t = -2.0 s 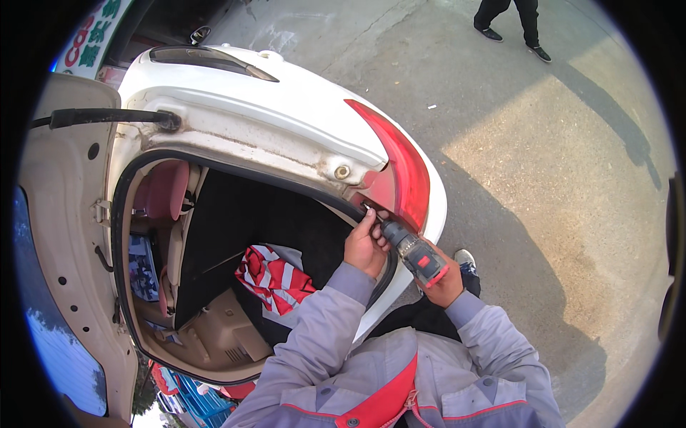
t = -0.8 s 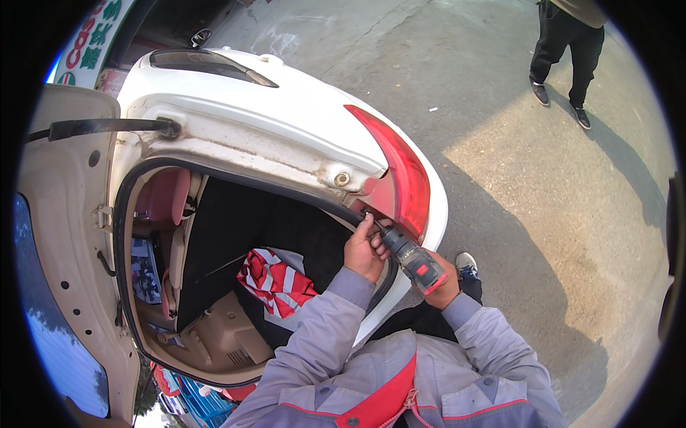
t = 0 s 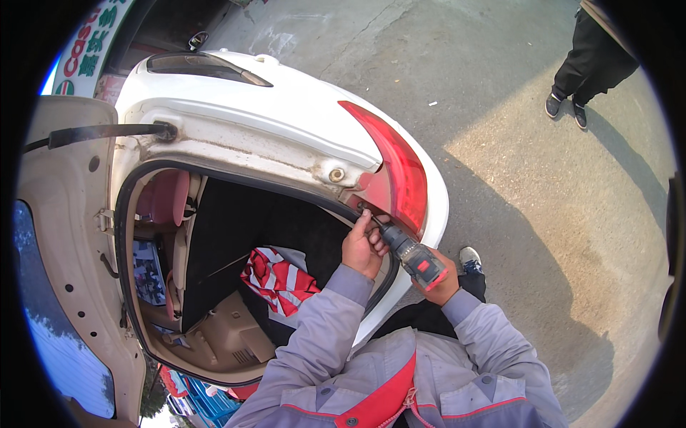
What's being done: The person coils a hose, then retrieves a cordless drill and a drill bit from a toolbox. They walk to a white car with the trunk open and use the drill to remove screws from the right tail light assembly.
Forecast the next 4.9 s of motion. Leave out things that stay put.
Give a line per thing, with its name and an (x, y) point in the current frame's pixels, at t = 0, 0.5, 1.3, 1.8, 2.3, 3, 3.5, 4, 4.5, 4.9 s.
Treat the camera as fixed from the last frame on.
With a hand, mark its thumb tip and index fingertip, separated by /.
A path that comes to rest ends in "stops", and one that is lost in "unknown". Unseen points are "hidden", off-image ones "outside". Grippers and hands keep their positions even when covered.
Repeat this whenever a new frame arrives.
gray and red cordless drill: (416, 258) (416, 256) (416, 256) (415, 258) (429, 277) (423, 273) (424, 271) (425, 271) (428, 267) (430, 267)
left hand: (364, 211)/(385, 219) (364, 210)/(384, 218) (364, 209)/(384, 218) (364, 211)/(385, 221) (364, 220)/(394, 226) (387, 249)/(396, 250) (389, 236)/(393, 234) stops
right hand: (412, 277)/(415, 249) (411, 275)/(415, 248) (413, 275)/(416, 248) (413, 276)/(417, 250) (424, 292)/(425, 269) (423, 290)/(426, 268) (422, 288)/(426, 266) (424, 286)/(427, 266) (422, 286)/(425, 274) (423, 287)/(426, 273)

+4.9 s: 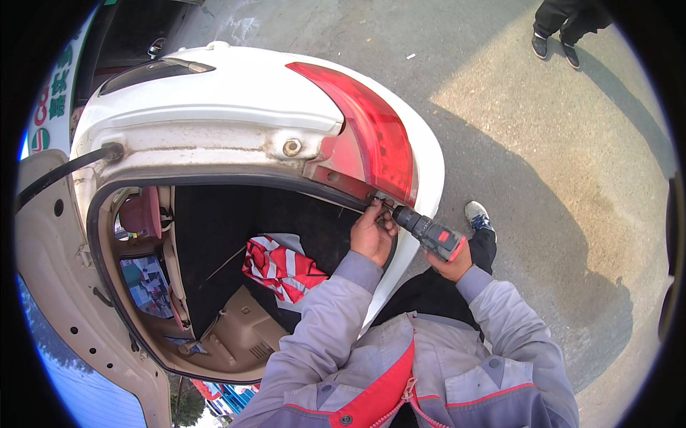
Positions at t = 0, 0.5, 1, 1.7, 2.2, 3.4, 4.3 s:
gray and red cordless drill: (431, 233) (431, 235) (428, 235) (435, 244) (435, 271) (304, 396) (283, 390)
left hand: (377, 200)/(383, 202) (368, 196)/(386, 202) (364, 196)/(387, 200) (371, 202)/(382, 198) (352, 265)/(359, 257) (290, 396)/(292, 392) (272, 385)/(278, 385)
right hand: (427, 257)/(428, 241) (427, 257)/(429, 242) (429, 256)/(430, 238) (437, 258)/(436, 231) (444, 284)/(428, 266) (317, 403)/(302, 392) (289, 396)/(280, 387)

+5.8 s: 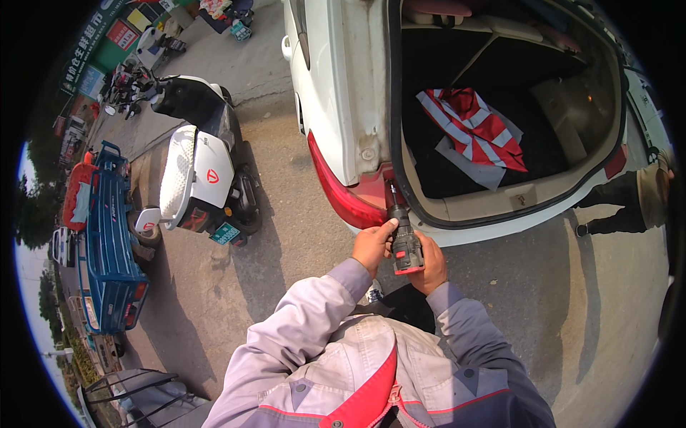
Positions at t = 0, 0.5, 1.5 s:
gray and red cordless drill: (405, 244) (406, 245) (413, 266)
right hand: (402, 258)/(417, 231) (400, 262)/(417, 233) (410, 275)/(424, 249)

